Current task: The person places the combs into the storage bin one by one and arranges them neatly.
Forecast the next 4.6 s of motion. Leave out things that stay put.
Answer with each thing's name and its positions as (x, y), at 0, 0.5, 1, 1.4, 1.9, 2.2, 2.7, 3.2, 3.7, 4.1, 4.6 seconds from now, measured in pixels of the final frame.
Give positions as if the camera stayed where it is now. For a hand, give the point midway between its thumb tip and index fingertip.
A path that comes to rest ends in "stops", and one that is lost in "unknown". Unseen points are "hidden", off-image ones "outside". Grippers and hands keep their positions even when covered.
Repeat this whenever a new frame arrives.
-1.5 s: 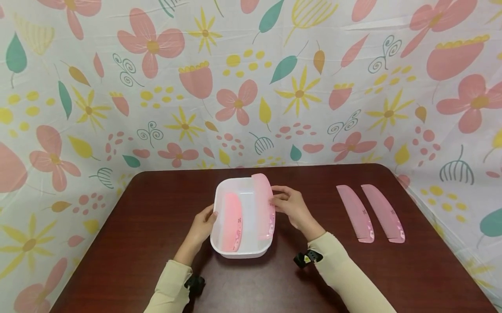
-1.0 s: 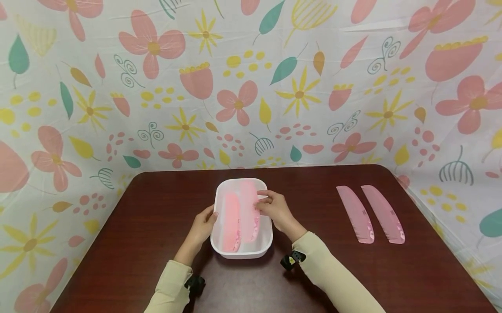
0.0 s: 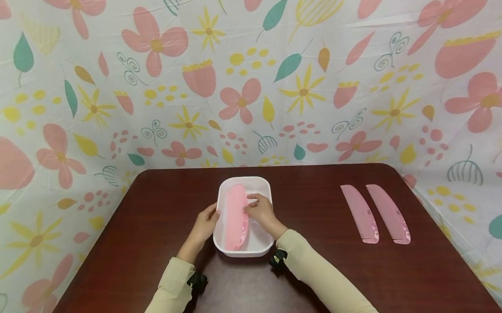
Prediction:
right hand: (254, 205) (254, 208) (253, 209) (252, 208) (254, 202) (257, 192) (276, 177) (314, 175) (343, 180) (357, 187) (368, 194)

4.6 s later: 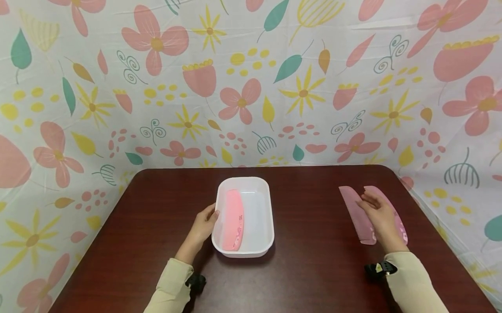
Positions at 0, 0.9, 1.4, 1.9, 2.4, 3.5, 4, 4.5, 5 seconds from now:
pink plastic comb: (358, 214) (358, 214) (355, 216) (353, 217) (353, 216) (338, 209) (327, 207) (316, 206) (300, 204)
right hand: (367, 195) (369, 207) (368, 211) (365, 211) (366, 208) (355, 201) (345, 199) (333, 198) (317, 195)

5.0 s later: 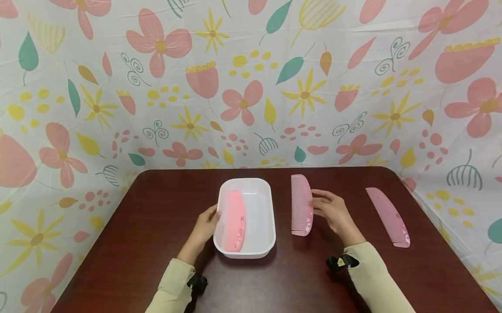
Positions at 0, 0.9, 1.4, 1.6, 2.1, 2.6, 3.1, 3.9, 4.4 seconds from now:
pink plastic comb: (302, 205) (282, 205) (276, 209) (275, 210) (271, 212) (267, 214) (256, 223) stops
right hand: (319, 197) (298, 195) (292, 198) (290, 199) (286, 200) (281, 203) (285, 201) (324, 188) (349, 186)

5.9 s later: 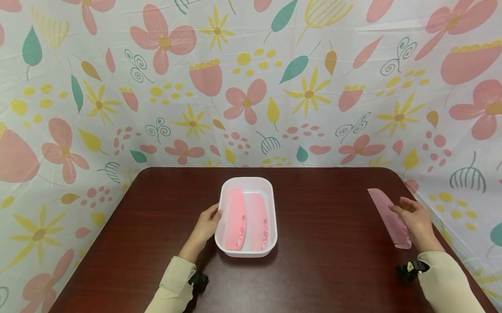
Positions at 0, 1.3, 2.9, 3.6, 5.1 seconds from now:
pink plastic comb: (390, 217) (389, 219) (386, 219) hidden (317, 205)
right hand: (403, 202) (402, 213) (402, 210) unknown

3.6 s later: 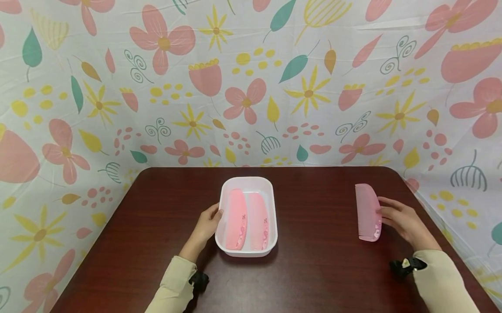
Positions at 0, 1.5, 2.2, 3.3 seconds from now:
pink plastic comb: hidden (316, 204) (288, 206) (274, 212)

